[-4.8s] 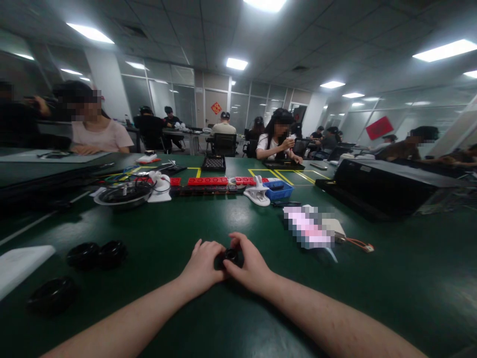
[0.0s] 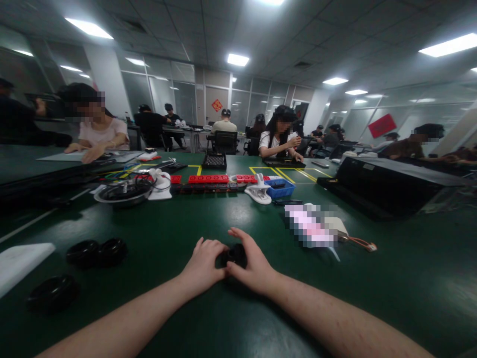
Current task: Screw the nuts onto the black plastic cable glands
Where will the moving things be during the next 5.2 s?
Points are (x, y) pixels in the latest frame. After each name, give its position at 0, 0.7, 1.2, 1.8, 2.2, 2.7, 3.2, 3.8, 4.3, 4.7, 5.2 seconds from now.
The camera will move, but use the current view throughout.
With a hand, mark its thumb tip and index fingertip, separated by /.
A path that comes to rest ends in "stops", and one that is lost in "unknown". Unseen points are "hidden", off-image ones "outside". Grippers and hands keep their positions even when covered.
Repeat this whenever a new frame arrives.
right hand: (233, 264)/(232, 230) (239, 248)/(237, 240) (237, 250)/(234, 240) (231, 260)/(232, 236) (232, 260)/(235, 235) (231, 259)/(236, 233) (227, 263)/(233, 237) (235, 262)/(233, 239) (235, 261)/(233, 241) (234, 259)/(238, 235) (232, 263)/(236, 236)

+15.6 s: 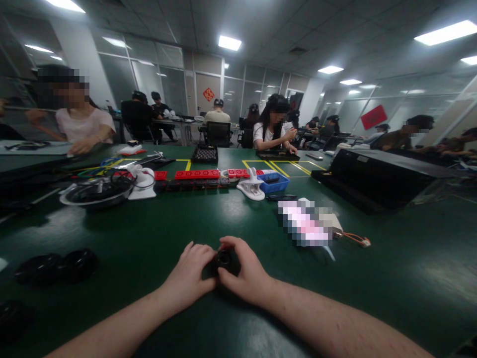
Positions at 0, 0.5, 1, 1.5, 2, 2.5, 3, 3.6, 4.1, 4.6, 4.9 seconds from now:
right hand: (224, 271)/(220, 242) (221, 274)/(217, 242) (224, 275)/(218, 241) (226, 277)/(217, 243) (226, 280)/(218, 242) (223, 281)/(219, 235) (222, 278)/(221, 234) (214, 279)/(220, 243) (218, 276)/(220, 239) (222, 276)/(221, 236) (225, 271)/(220, 241)

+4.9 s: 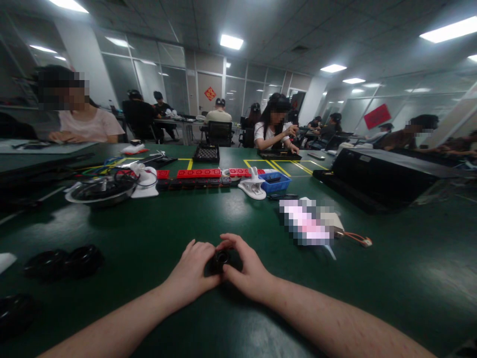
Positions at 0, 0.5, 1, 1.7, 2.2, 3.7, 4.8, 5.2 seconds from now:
black plastic cable gland with nut: (223, 261) (223, 260) (223, 261) (223, 262) (226, 252) (226, 256) (37, 299) (54, 291)
black plastic cable gland with nut: (16, 314) (16, 314) (16, 314) (16, 314) (16, 314) (16, 314) (16, 314) (27, 302)
left hand: (223, 273)/(220, 261) (222, 274)/(220, 262) (222, 273)/(221, 263) (221, 274)/(221, 262) (223, 271)/(221, 260) (91, 295)/(52, 260) outside outside/(17, 261)
right hand: (227, 269)/(221, 238) (225, 269)/(220, 238) (227, 269)/(222, 238) (218, 273)/(223, 236) (229, 257)/(231, 234) (223, 266)/(224, 235) (43, 310)/(23, 289) (45, 269)/(86, 235)

